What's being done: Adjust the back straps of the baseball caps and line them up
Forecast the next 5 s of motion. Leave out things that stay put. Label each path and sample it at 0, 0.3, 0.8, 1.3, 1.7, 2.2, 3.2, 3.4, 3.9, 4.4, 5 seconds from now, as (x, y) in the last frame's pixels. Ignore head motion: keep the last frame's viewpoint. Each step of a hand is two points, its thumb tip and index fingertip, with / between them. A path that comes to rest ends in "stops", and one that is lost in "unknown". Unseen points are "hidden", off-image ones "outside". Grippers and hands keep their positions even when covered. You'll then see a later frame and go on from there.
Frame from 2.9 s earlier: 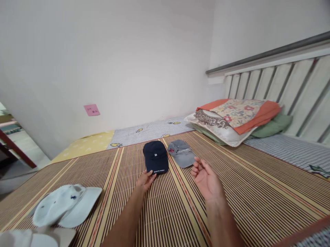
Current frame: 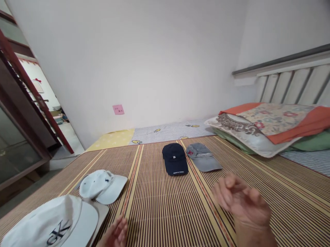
pale blue cap with pony logo: (103, 187) (103, 187) (103, 185) (131, 163) (183, 167) (172, 195) (164, 208) (163, 213) (164, 216) (161, 215) (161, 209)
right hand: (244, 184)/(223, 181) (228, 161)/(223, 161) (223, 161)/(217, 162) (220, 162)/(213, 162) (204, 165)/(196, 161) (185, 193)/(177, 185) (186, 195)/(181, 201) (187, 194)/(184, 199) (181, 202)/(181, 201) (165, 231)/(157, 221) (168, 225)/(162, 217)

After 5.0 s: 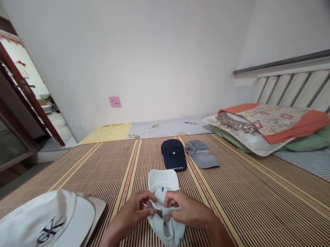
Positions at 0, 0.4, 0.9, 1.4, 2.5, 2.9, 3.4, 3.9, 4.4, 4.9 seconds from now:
left hand: (155, 211)/(156, 207) (156, 203)/(154, 206) (159, 204)/(157, 208) (158, 206)/(155, 211) (159, 204)/(159, 209) (159, 203)/(158, 208) (159, 203)/(160, 210) (159, 203)/(159, 209) (161, 204)/(160, 210) (164, 203)/(162, 208)
right hand: (171, 221)/(165, 213) (169, 213)/(162, 196) (182, 207)/(169, 187) (167, 201)/(166, 200) (165, 203)/(165, 205) (165, 204)/(166, 206) (167, 206)/(165, 207) stops

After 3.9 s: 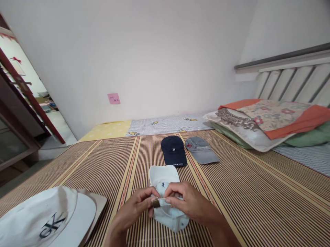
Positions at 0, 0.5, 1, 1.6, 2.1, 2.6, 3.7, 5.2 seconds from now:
left hand: (159, 198)/(159, 204) (160, 199)/(160, 205) (164, 199)/(162, 203) (163, 198)/(162, 202) (165, 199)/(162, 201) (164, 201)/(162, 203) (164, 202)/(161, 207) (166, 204)/(162, 210)
right hand: (167, 201)/(165, 205) (166, 201)/(164, 203) (168, 201)/(166, 204) (168, 201)/(167, 204) (168, 196)/(166, 199) (167, 200)/(166, 203) (174, 207)/(172, 205) (168, 211)/(169, 207)

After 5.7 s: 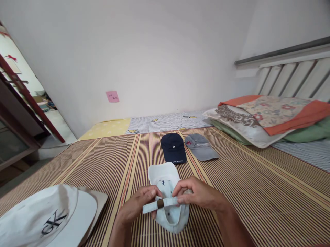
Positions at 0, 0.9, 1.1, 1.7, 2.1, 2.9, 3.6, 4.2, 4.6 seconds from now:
left hand: (157, 190)/(162, 201) (162, 201)/(160, 204) (162, 200)/(160, 204) (161, 199)/(160, 202) (154, 187)/(164, 199) (162, 204)/(162, 202) (161, 196)/(162, 197) (165, 199)/(162, 196) (165, 196)/(160, 192)
right hand: (176, 201)/(173, 199) (167, 205)/(168, 208) (167, 204)/(168, 207) (168, 203)/(169, 206) (169, 201)/(170, 204) (169, 200)/(170, 203) (175, 200)/(171, 197) (170, 209)/(161, 198) (171, 203)/(165, 198)

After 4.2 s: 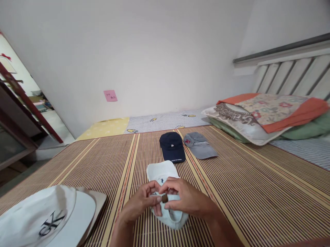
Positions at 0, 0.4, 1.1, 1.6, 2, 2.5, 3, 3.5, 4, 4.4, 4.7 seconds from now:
left hand: (164, 198)/(161, 195) (164, 195)/(158, 192) (165, 195)/(158, 193) (165, 196)/(159, 195) (165, 197)/(158, 196) (165, 196)/(158, 196) (168, 194)/(166, 195) (166, 193)/(161, 197) (163, 190)/(159, 196) (154, 192)/(153, 189) (155, 197)/(153, 196)
right hand: (169, 208)/(160, 198) (170, 202)/(164, 197) (169, 200)/(165, 195) (168, 201)/(164, 195) (170, 199)/(166, 193) (169, 196)/(167, 193) (167, 200)/(164, 193) (172, 202)/(171, 199) (175, 202)/(173, 197) (179, 197)/(180, 196) (177, 196)/(175, 193)

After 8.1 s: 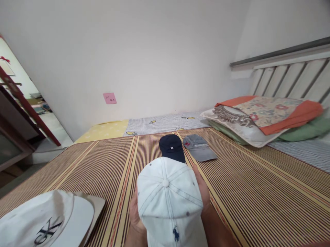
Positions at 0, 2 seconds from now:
pale blue cap with pony logo: (170, 201) (161, 204)
right hand: (189, 163)/(170, 167) (176, 168)/(165, 171)

